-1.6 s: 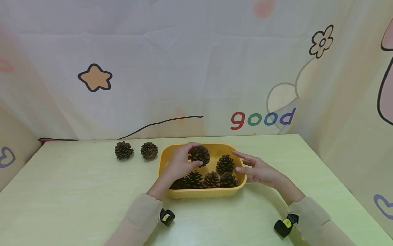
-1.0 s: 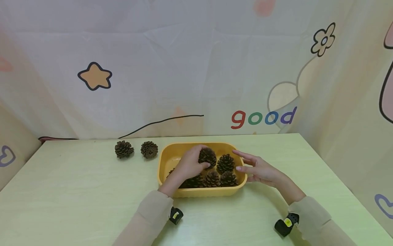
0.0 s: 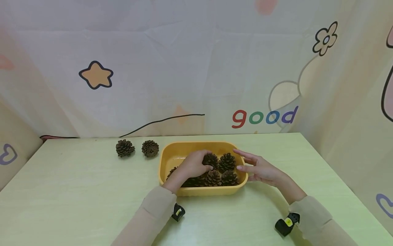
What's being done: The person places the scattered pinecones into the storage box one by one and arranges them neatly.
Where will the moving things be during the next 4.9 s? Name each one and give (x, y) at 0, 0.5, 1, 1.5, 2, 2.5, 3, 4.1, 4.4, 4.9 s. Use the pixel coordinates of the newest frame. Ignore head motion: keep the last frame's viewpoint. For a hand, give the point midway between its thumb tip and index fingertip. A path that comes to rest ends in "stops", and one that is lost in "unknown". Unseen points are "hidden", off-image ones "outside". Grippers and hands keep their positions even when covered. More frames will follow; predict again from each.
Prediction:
left hand: (214, 157) (215, 157) (214, 155) (204, 148) (189, 142) (171, 139) (159, 140) (135, 137) (133, 137) (133, 140)

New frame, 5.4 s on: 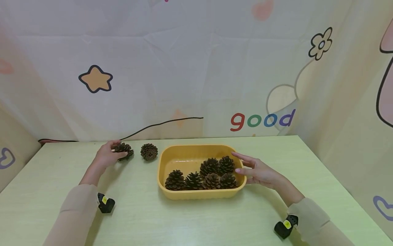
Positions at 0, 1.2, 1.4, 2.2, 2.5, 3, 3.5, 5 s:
brown pinecone: (123, 152) (127, 151) (129, 151) (146, 154) (154, 154) (166, 153) (179, 153) (189, 162)
left hand: (131, 145) (135, 145) (137, 145) (152, 150) (159, 150) (170, 149) (182, 149) (194, 157)

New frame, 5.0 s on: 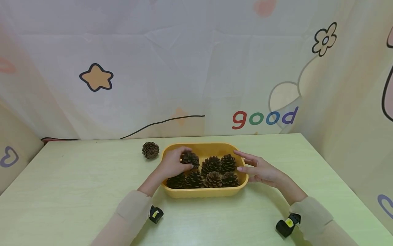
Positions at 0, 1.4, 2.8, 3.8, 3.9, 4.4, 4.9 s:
left hand: (195, 155) (198, 157) (199, 157) (188, 148) (186, 148) (176, 143) (165, 140)

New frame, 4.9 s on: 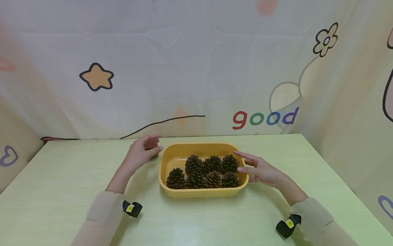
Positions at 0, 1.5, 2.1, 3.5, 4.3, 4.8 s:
left hand: (166, 140) (153, 141) (155, 143) (156, 144) (158, 146) (164, 147)

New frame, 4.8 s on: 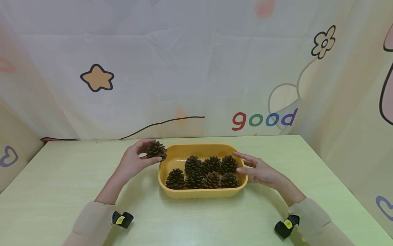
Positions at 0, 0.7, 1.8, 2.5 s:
brown pinecone: (157, 151) (171, 153) (175, 156) (175, 159)
left hand: (163, 147) (179, 150) (181, 154) (182, 156)

